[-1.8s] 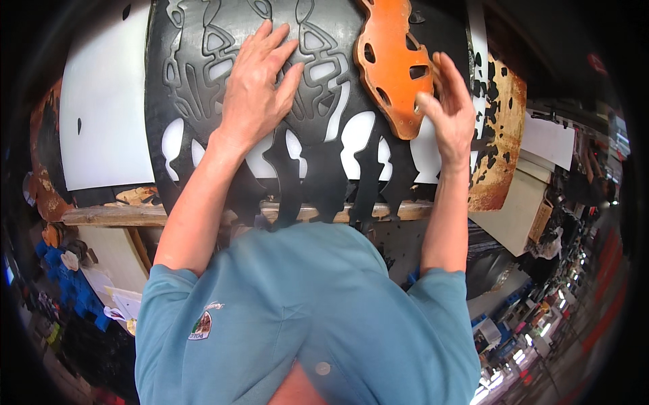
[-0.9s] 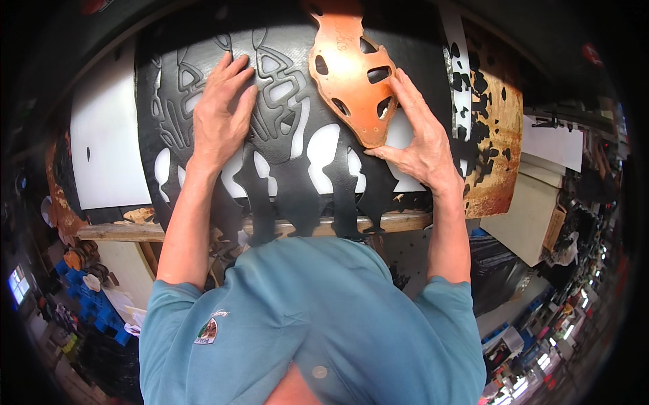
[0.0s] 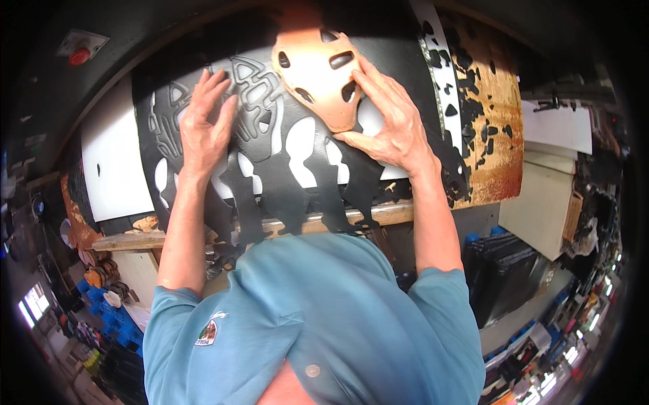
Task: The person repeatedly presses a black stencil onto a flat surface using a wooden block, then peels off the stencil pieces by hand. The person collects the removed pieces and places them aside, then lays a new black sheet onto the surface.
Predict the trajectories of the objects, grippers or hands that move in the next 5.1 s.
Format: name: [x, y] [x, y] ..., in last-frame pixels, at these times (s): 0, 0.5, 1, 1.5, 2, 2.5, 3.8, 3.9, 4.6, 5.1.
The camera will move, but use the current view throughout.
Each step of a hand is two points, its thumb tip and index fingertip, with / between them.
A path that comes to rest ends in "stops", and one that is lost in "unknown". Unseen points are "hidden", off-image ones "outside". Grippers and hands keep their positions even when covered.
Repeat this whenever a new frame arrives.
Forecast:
orange wooden cutting die: [316, 63] [342, 63] [342, 63] [342, 63] [342, 63] [342, 63] [388, 49] [390, 47] [424, 52] [503, 85]
large black perforated sheet: [279, 111] [277, 125] [268, 157] [285, 172] [289, 148] [296, 114] stops
sliding wooden board with white cutting pad: [284, 127] [275, 139] [266, 169] [272, 188] [275, 166] [287, 127] [287, 136] stops
left hand: [232, 100]/[229, 78] [285, 208]/[276, 216] [273, 189]/[265, 198] [286, 185]/[270, 198] [287, 194]/[272, 210] [293, 212]/[279, 229] [359, 95]/[333, 68] [407, 109]/[380, 82] [323, 127]/[315, 149] [438, 97]/[430, 69]
right hand: [342, 134]/[356, 70] [371, 87]/[380, 71] [432, 108]/[430, 109] [387, 176]/[391, 178] [397, 186]/[395, 179] [381, 54]/[379, 42] [396, 73]/[390, 41] [397, 65]/[389, 38] [454, 71]/[419, 48] [532, 132]/[506, 84]

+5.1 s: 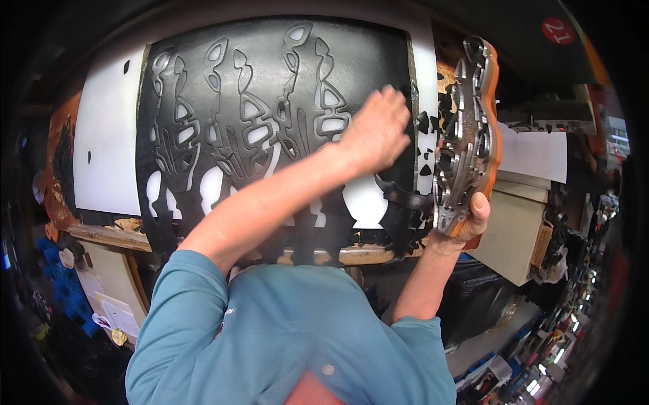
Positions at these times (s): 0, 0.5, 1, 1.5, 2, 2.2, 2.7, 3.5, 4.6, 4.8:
orange wooden cutting die: [469, 137] [473, 139] [445, 127] [386, 99] [380, 95] [374, 92] [383, 108] [374, 109] [383, 112] [383, 112]
large black perforated sheet: [274, 132] [274, 132] [275, 137] [278, 134] [273, 140] [273, 140] [273, 140] [273, 140] [273, 148] [269, 149]
left hand: [403, 140]/[401, 112] [408, 103]/[406, 76] [367, 252]/[364, 235] [358, 247]/[347, 239] [338, 124]/[344, 96] [335, 120]/[344, 98] [333, 119]/[345, 103] [316, 137]/[328, 117] [293, 242]/[295, 242] [300, 240]/[296, 241]
right hand: [477, 195]/[468, 141] [480, 192]/[474, 144] [444, 172]/[447, 127] [373, 161]/[398, 111] [367, 155]/[389, 107] [363, 152]/[384, 103] [377, 168]/[405, 126] [390, 189]/[421, 163] [380, 170]/[414, 144] [382, 171]/[414, 144]

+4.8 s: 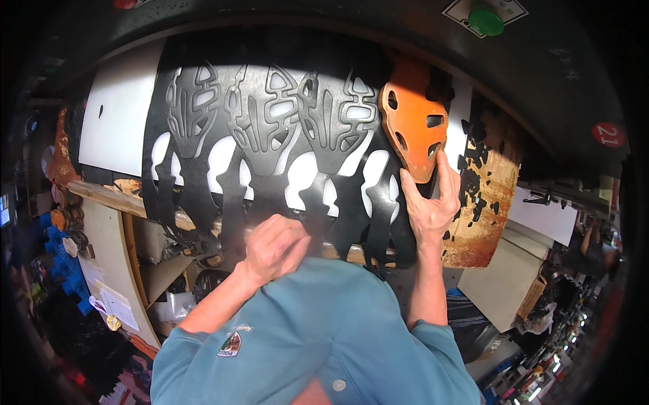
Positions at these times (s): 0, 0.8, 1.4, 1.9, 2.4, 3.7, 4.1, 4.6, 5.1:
orange wooden cutting die: [414, 113] hidden hidden [413, 147] [390, 104] [454, 116] [446, 121] [539, 160] [479, 153]
large black perforated sheet: [289, 137] [284, 172] [276, 186] [276, 168] [284, 140] stops
sliding wooden board with white cutting pad: [284, 147] [274, 183] [273, 199] [265, 174] [278, 145] stops
bunch of black cut-out pieces: hidden hidden hidden hidden hidden [437, 115] [427, 101] [367, 104] [367, 104]
left hand: [306, 236]/[302, 235] [313, 211]/[299, 221] [319, 208]/[302, 214] [321, 218]/[304, 224] [316, 198]/[299, 201] [431, 176]/[418, 141] [405, 148]/[401, 152] [333, 121]/[330, 140] [337, 124]/[337, 138]
right hand: [404, 176]/[440, 152] [441, 168]/[443, 161] [376, 215]/[378, 214] [380, 225]/[382, 222] [371, 151]/[414, 107] [469, 134]/[452, 110] [464, 129]/[445, 112] [577, 205]/[539, 131] [498, 164]/[475, 144]

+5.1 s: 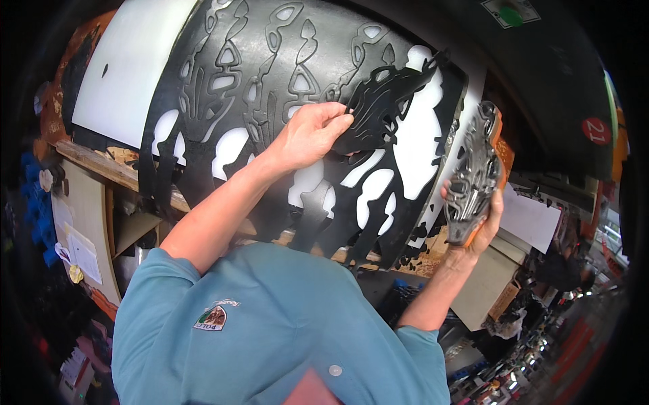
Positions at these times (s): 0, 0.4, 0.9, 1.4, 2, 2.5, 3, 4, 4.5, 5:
orange wooden cutting die: [479, 174] [469, 154] [460, 178] stops
large black perforated sheet: [294, 116] [294, 116] [294, 116] [294, 116] [294, 116] [294, 116] [294, 116] [294, 116] [294, 116] [312, 120]
bunch of black cut-out pieces: [383, 106] [382, 114] [380, 104] [381, 114] [342, 121] [344, 71] [207, 83] [213, 85] [223, 78] [445, 17]
left hand: [348, 120]/[346, 134] [361, 124]/[358, 135] [357, 128]/[369, 143] [343, 135]/[348, 146] [296, 157]/[306, 160] [182, 146]/[189, 134] [178, 151]/[191, 136] [197, 112]/[203, 101] [213, 103]/[219, 98] [174, 114]/[177, 110]
right hand: [495, 194]/[477, 166] [412, 174]/[449, 147] [367, 139]/[368, 108] [439, 119]/[435, 108] [370, 190]/[382, 137] [391, 30]/outside [219, 105]/[212, 75] [224, 94]/[226, 72] [236, 75]/[239, 62] [501, 41]/[490, 33]

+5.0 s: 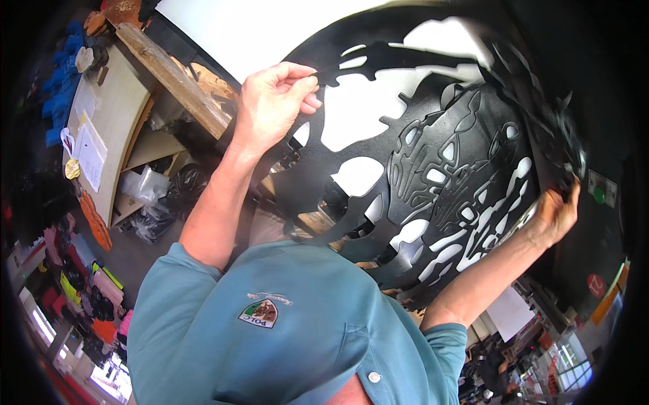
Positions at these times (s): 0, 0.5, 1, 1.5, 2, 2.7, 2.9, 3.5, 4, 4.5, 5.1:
large black perforated sheet: [401, 147] [395, 156] [381, 158] stops
bunch of black cut-out pieces: [553, 142] [526, 178] [453, 163] [446, 166] [432, 169] [437, 168] [468, 177] [510, 229] [466, 217] [473, 215] [469, 212]
left hand: [312, 81]/[313, 76] [308, 79]/[306, 64] [368, 220]/[376, 197] [389, 188]/[392, 171] [398, 188]/[406, 171] [408, 188]/[410, 181] [396, 172]/[402, 168] [383, 178]/[401, 146] [431, 220]/[430, 186] [432, 206]/[434, 179] [457, 232]/[447, 211]
right hand: [576, 188]/[573, 178] [520, 199]/[544, 190] [431, 195]/[445, 172] [421, 193]/[441, 177] [405, 205]/[440, 179] [447, 189]/[453, 167] [492, 200]/[496, 182] [501, 240]/[522, 235] [441, 236]/[468, 226] [459, 241]/[484, 225] [470, 231]/[473, 207]

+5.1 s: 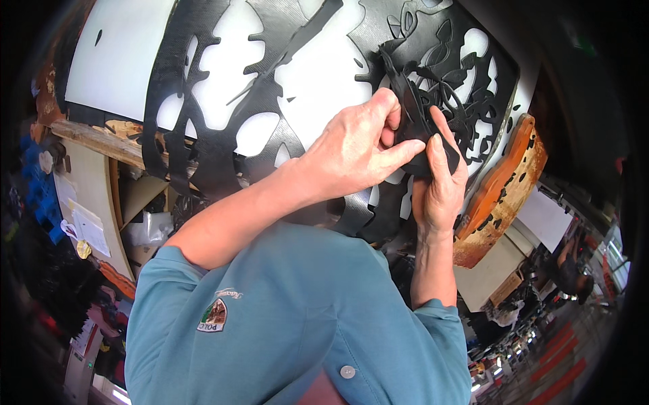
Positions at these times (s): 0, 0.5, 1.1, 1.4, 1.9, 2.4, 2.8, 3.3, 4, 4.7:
large black perforated sheet: [314, 111] [314, 111] [314, 111] [314, 111] [314, 111] [314, 111] [314, 111] [314, 111] [326, 103] [325, 87]
bunch of black cut-out pieces: [421, 116] [419, 119] [421, 124] [440, 126] [465, 129] [454, 139] [440, 133] [462, 137] [485, 146] [582, 237]
left hand: [414, 147]/[388, 127] [400, 126]/[388, 123] [385, 134]/[384, 132] [343, 105]/[341, 101] [386, 130]/[382, 110] [429, 159]/[422, 146] [411, 153]/[411, 142] [398, 131]/[388, 131] [359, 112]/[339, 122] [271, 72]/[270, 63]
right hand: [434, 140]/[430, 110] [426, 133]/[429, 107] [429, 133]/[424, 107] [465, 132]/[469, 114] [501, 154]/[499, 127] [465, 156]/[477, 130] [443, 147]/[459, 125] [481, 153]/[494, 130] [514, 164]/[521, 150] [576, 230]/[587, 230]

